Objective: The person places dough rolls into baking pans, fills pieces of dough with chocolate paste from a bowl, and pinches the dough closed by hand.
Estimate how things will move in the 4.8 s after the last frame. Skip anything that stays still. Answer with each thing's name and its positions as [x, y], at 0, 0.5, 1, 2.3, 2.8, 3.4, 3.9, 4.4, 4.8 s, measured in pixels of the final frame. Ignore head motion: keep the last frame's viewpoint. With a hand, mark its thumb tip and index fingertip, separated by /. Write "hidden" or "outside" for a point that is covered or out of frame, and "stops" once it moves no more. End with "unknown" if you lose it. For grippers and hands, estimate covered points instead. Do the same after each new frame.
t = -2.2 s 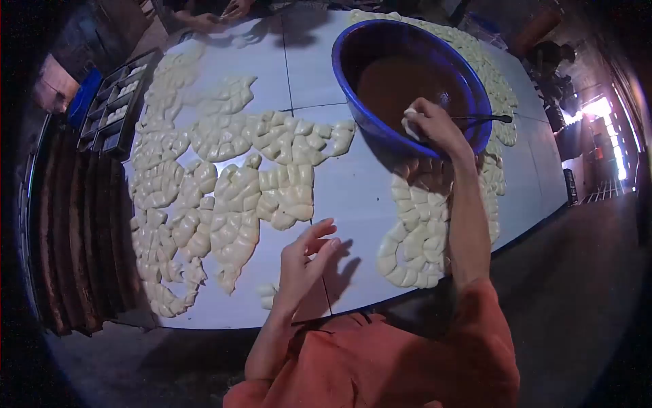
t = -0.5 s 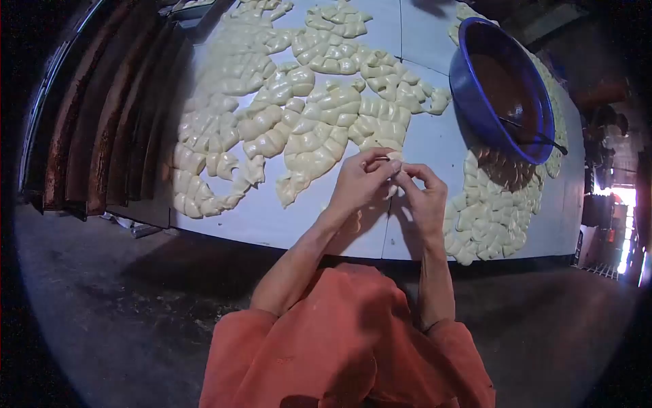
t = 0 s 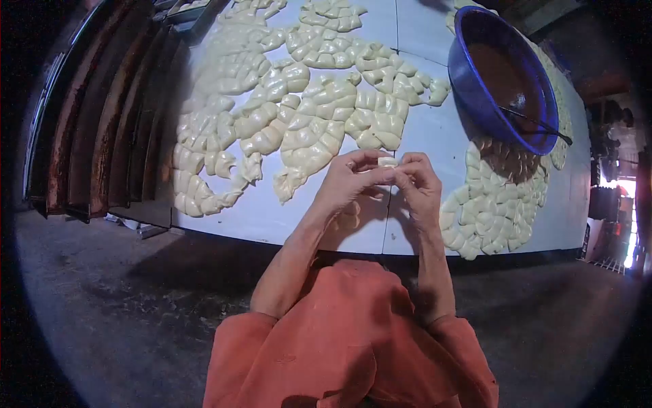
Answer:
pale dough piece: [387, 164] [399, 185] [382, 207] hidden hidden [260, 227] stops
pale dough piece: hidden hidden hidden [253, 183] [258, 188] [254, 184] [262, 186] [267, 201] [292, 180]
left hand: [389, 167]/[386, 154] [392, 183]/[400, 174] [366, 196]/[353, 162] [242, 157]/[247, 145] [244, 151]/[244, 143] [243, 191]/[245, 161] [251, 196]/[252, 180] [247, 199]/[244, 192] [275, 218]/[248, 155]
right hand: [392, 174]/[395, 170] [397, 170]/[406, 169] [389, 216]/[392, 203] [259, 194]/[265, 180] [256, 186]/[258, 174] [253, 185]/[261, 164] [253, 188]/[256, 171] [256, 206]/[260, 198] [294, 178]/[296, 158]

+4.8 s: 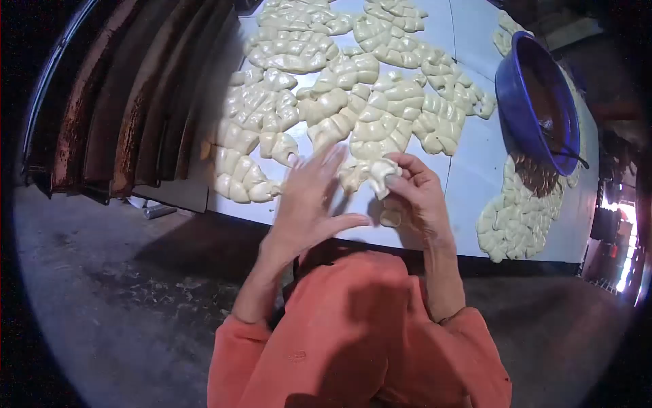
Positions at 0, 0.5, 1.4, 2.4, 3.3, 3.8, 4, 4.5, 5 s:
pale dough piece: [383, 174] [446, 181] [537, 130] [457, 152] [459, 174] [450, 188] [432, 207] hidden hidden
left hand: [362, 213]/[345, 143] [458, 183]/[427, 125] [477, 191]/[473, 172] [452, 153]/[447, 146] [459, 168]/[461, 159] [451, 173]/[445, 164] [425, 213]/[433, 177] [410, 223]/[424, 192] [395, 220]/[403, 194]
right hand: [388, 173]/[386, 153] [441, 180]/[445, 166] [533, 121]/[530, 124] [461, 166]/[460, 150] [466, 168]/[468, 165] [457, 195]/[462, 183] [443, 211]/[440, 200] [425, 227]/[427, 201] [408, 222]/[411, 197]

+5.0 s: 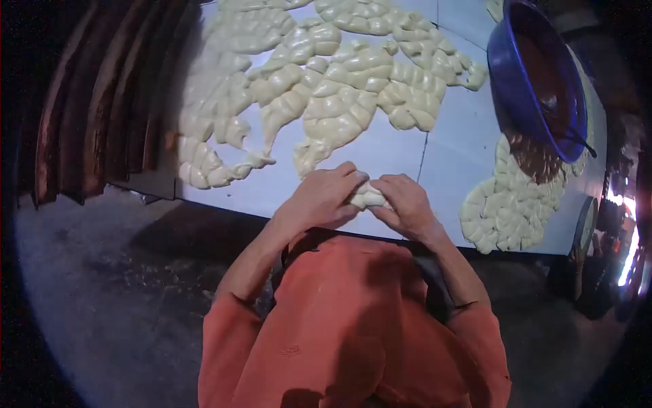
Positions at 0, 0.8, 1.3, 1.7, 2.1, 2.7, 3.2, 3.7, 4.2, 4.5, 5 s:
pale dough piece: hidden [219, 175] [266, 152] [307, 134] [287, 137] [257, 153] [276, 141] [299, 142] [366, 130] [419, 141] [554, 95]
bunch of filled dough rolls: [365, 196] [342, 201] stops
left hand: [355, 205]/[364, 177] [220, 186]/[207, 162] [213, 179]/[210, 169] [235, 185]/[209, 155] [262, 150]/[261, 144] [250, 159]/[240, 135] [270, 187]/[249, 138] [290, 152]/[290, 126] [342, 113]/[307, 74] [441, 158]/[419, 79] [414, 135]/[413, 108]
right hand: [371, 207]/[372, 179] [233, 184]/[218, 163] [271, 134]/[265, 135] [326, 94]/[318, 104] [274, 140]/[283, 117] [255, 157]/[262, 154] [286, 131]/[280, 122] [300, 144]/[303, 129] [357, 140]/[362, 123] [421, 132]/[420, 120] [564, 92]/[557, 82]

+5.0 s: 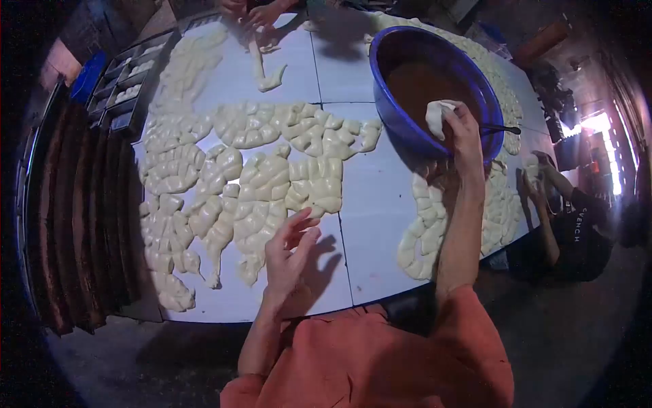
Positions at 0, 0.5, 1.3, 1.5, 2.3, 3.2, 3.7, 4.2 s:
pale dough piece: [438, 117] [420, 122] [294, 226] [274, 223] [285, 239] [309, 286] hidden hidden
pale dough piece: hidden hidden hidden hidden hidden hidden [205, 277] [186, 258]
bunch of filled dough rolls: [302, 297] [302, 297] [302, 297] [302, 297] [302, 297] [312, 279] stops
left hand: [313, 231]/[307, 208] [310, 246]/[307, 230] [275, 224]/[282, 223] [270, 231]/[274, 220] [273, 243]/[279, 232] [304, 297]/[292, 271] [218, 293]/[202, 279] [185, 270]/[174, 257]
right hand: [446, 109]/[438, 102] [409, 125]/[409, 126] [303, 236]/[290, 208] [278, 244]/[268, 216] [279, 247]/[281, 230] [317, 283]/[315, 276] [212, 279]/[208, 260] [180, 263]/[182, 250]

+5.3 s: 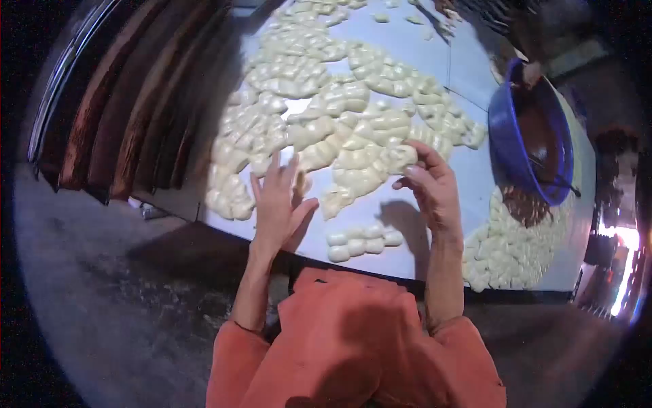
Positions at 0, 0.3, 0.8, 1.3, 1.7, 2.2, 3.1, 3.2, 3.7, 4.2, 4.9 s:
pale dough piece: [402, 157] [426, 181] [536, 168] [539, 150] [475, 172] [418, 169] [415, 206] [406, 205] [391, 228] hidden hidden
bunch of filled dough rolls: [363, 242] [363, 242] [363, 242] [363, 242] [363, 242] [363, 242] [363, 242] [363, 242] [372, 232] [376, 228] [366, 224]
left hand: [315, 197]/[296, 156] [442, 194]/[427, 139] [496, 211]/[489, 178] [460, 204]/[456, 191] [461, 162]/[469, 164] [413, 170]/[410, 161] [411, 201]/[421, 192] [408, 207]/[408, 199] [380, 250]/[378, 211] [376, 260]/[376, 220] [352, 255]/[350, 233]
right hand: [408, 164]/[403, 140] [424, 182]/[430, 168] [551, 162]/[548, 158] [544, 137]/[542, 138] [493, 160]/[486, 152] [418, 173]/[421, 163] [417, 192]/[424, 194] [407, 194]/[413, 190] [403, 228]/[398, 221] [393, 253]/[393, 215] [369, 248]/[367, 227]

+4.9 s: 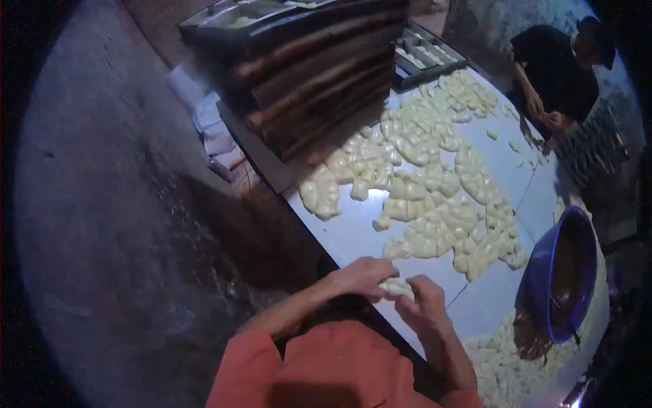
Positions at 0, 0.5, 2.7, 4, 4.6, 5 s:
bunch of filled dough rolls: [395, 289] [283, 163] hidden hidden hidden hidden
pale dough piece: hidden hidden [359, 173] [386, 197] [426, 227] [485, 258]
left hand: [385, 293]/[393, 276] [276, 185]/[291, 168] [263, 154]/[271, 140] [364, 191]/[368, 187] [423, 221]/[422, 220] [487, 259]/[493, 221]
right hand: [400, 295]/[408, 278] [320, 210]/[328, 178] [352, 180]/[369, 172] [389, 192]/[390, 198] [436, 226]/[432, 220] [489, 257]/[490, 256]

